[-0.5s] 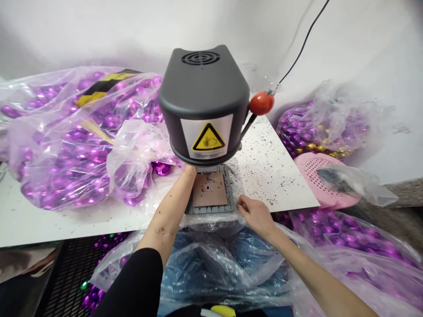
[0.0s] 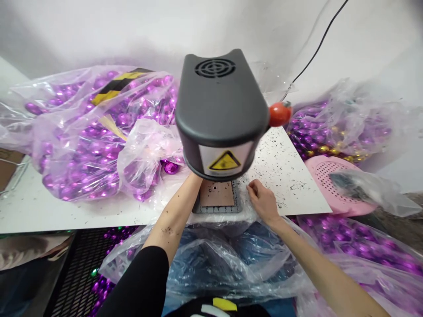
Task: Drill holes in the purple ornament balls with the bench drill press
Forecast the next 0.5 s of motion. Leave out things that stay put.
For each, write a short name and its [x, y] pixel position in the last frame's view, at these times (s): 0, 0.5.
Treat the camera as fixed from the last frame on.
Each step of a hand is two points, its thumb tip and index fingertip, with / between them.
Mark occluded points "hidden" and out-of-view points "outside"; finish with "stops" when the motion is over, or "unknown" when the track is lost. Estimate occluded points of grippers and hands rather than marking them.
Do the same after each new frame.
right hand: [244, 187]/[249, 188] [260, 206]/[262, 193]

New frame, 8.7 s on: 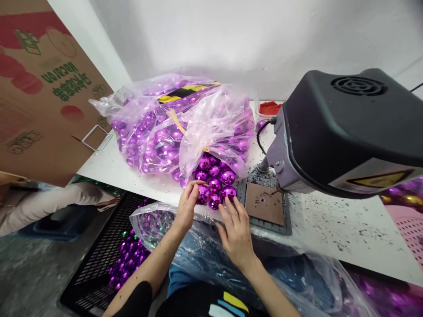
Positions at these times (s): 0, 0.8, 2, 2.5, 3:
shiny purple ornament ball: [214, 201] [252, 229] [257, 192] [261, 193] [264, 196]
left hand: [201, 186]/[207, 183] [257, 242]/[259, 215] [263, 194]/[259, 185] [266, 196]/[262, 185] [270, 204]/[266, 187]
right hand: [220, 222]/[218, 203] [264, 222]/[246, 219] [274, 292]/[264, 270] [271, 295]/[260, 269] unknown

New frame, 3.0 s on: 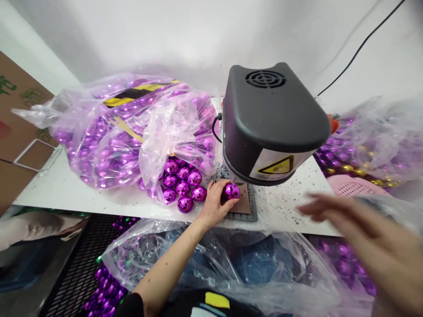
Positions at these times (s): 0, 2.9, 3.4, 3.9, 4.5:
shiny purple ornament ball: [231, 191] [233, 236] hidden hidden hidden
shiny purple ornament ball: [194, 179] [194, 179] [200, 180] [219, 189] [223, 190]
left hand: [236, 198]/[232, 183] [239, 250]/[229, 210] [204, 180]/[203, 170] [220, 184]/[221, 180] [229, 192]/[224, 183]

